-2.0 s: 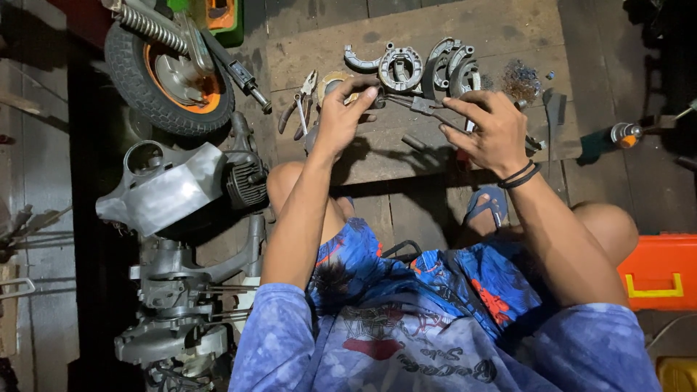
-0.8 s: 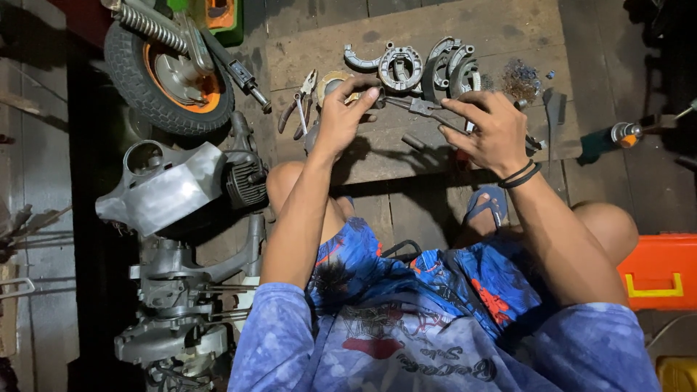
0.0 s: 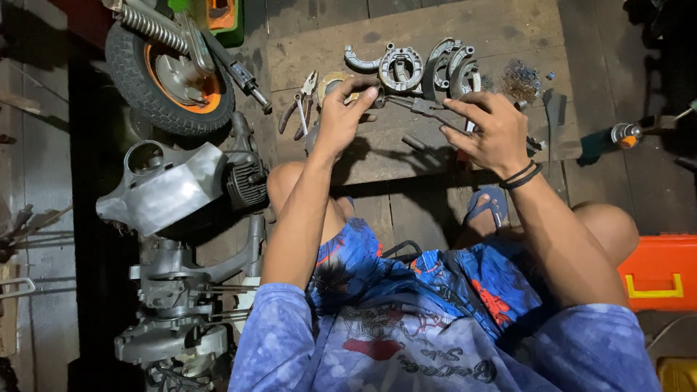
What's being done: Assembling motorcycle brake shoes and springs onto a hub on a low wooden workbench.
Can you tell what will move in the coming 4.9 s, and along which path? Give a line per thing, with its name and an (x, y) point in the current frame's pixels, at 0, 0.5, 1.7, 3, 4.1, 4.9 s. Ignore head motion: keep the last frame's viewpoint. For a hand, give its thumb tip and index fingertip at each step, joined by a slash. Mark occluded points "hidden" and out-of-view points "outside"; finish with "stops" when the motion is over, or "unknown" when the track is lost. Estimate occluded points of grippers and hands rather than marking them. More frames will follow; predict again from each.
long-nose circlip pliers: (421, 107) (421, 107) (420, 107) (441, 120) (418, 104) (418, 104)
right hand: (443, 122)/(449, 102) (445, 121)/(446, 103) (444, 121)/(445, 101) (451, 133)/(457, 117) (438, 120)/(443, 99) (440, 118)/(444, 99)

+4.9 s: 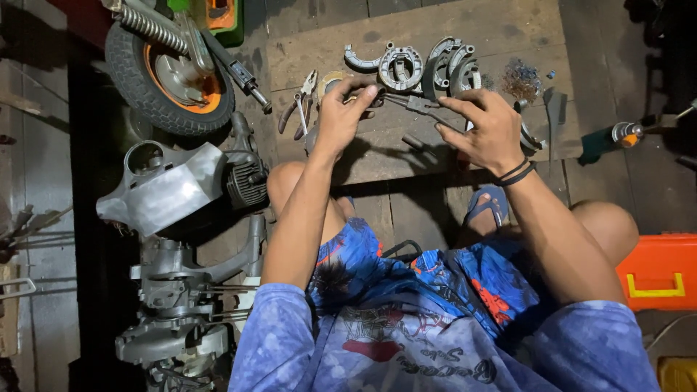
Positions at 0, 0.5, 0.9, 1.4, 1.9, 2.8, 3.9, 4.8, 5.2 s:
long-nose circlip pliers: (418, 105) (421, 103) (420, 104) (422, 102) (442, 102) (444, 122) (447, 116) (445, 118) (444, 109)
small metal bushing: (376, 99) (377, 100) (378, 98) (378, 97) (362, 95) stops
right hand: (440, 118)/(444, 99) (441, 119)/(447, 98) (442, 118)/(446, 98) (445, 116)/(449, 96) (463, 119)/(475, 97) (457, 134)/(459, 113) (460, 132)/(465, 113) (455, 132)/(462, 111) (458, 126)/(465, 105)

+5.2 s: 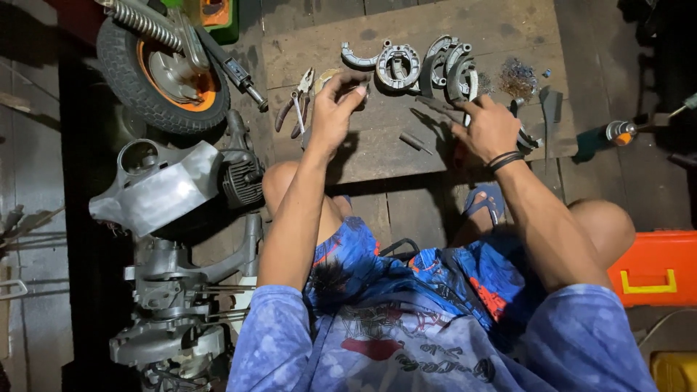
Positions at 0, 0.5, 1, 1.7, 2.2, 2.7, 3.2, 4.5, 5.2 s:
long-nose circlip pliers: (443, 109) (416, 102) (413, 104) (412, 104) (415, 103) (423, 96) (441, 110) (433, 96) (412, 108)
right hand: (457, 126)/(464, 106) (438, 122)/(444, 96) (435, 121)/(440, 97) (436, 122)/(440, 97) (437, 120)/(442, 94) (443, 117)/(452, 89) (451, 126)/(463, 106) (450, 116)/(457, 90) (435, 120)/(440, 102)

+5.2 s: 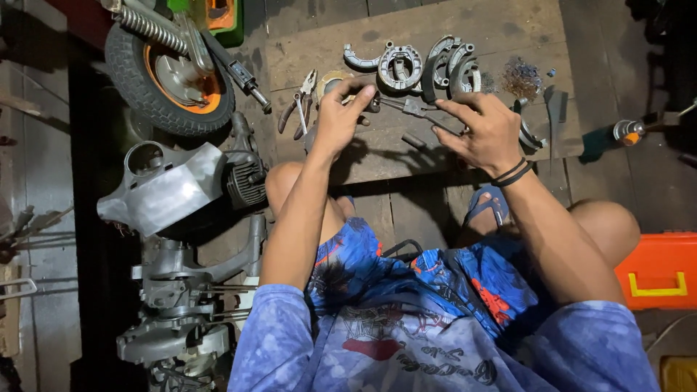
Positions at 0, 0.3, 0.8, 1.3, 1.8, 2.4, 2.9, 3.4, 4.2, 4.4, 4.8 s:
long-nose circlip pliers: (414, 108) (414, 106) (413, 104) (417, 103) (416, 105) (417, 105) (417, 104) (416, 103) (417, 104) (417, 105) (437, 95)
right hand: (436, 120)/(441, 102) (437, 119)/(442, 100) (436, 119)/(442, 100) (440, 118)/(444, 96) (438, 122)/(444, 97) (438, 122)/(445, 96) (439, 119)/(445, 97) (440, 119)/(444, 97) (440, 120)/(444, 98) (440, 120)/(444, 99) (452, 116)/(462, 89)

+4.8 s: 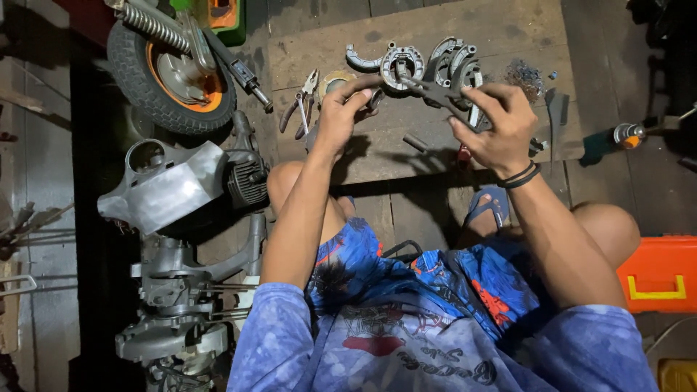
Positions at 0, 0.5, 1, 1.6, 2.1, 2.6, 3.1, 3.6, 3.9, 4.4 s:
long-nose circlip pliers: (438, 95) (461, 83) (497, 62) (472, 91) (459, 96) (452, 95) (455, 103) (454, 104) (454, 104) (464, 101)
small metal bushing: (374, 99) (379, 97) (395, 98) (391, 103) (394, 91) (386, 95) (390, 88) (385, 89) (384, 88) (386, 96)
left hand: (368, 92)/(375, 80) (371, 104)/(382, 78) (382, 94)/(397, 79) (389, 95)/(390, 85) (391, 90)/(391, 81) (376, 100)/(376, 99) (379, 100)/(380, 94) (374, 99)/(376, 94) (371, 102)/(376, 93) (415, 121)/(414, 113)
right hand: (453, 116)/(463, 89) (473, 107)/(490, 81) (498, 94)/(515, 75) (477, 111)/(492, 92) (469, 121)/(481, 100) (460, 121)/(473, 102) (464, 126)/(475, 107) (464, 125)/(471, 109) (465, 125)/(472, 108) (468, 118)/(481, 106)

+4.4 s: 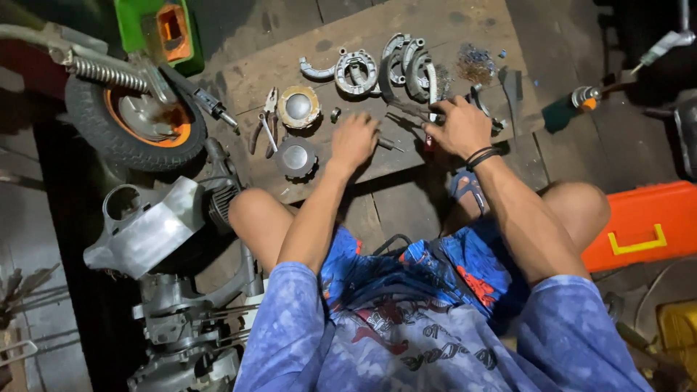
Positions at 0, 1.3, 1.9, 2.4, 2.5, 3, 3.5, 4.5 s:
long-nose circlip pliers: (416, 111) (542, 135) (540, 119) (526, 113) (524, 112) (533, 96) stops
left hand: (376, 134)/(374, 126) (382, 144)/(373, 136) (380, 144)/(371, 133) (376, 151)/(365, 139) stops
right hand: (425, 125)/(436, 111) (527, 146)/(539, 140) (521, 142)/(546, 126) (507, 131)/(529, 117) (501, 132)/(523, 119) (494, 124)/(506, 121) (488, 118)/(499, 118) (503, 125)/(509, 123)

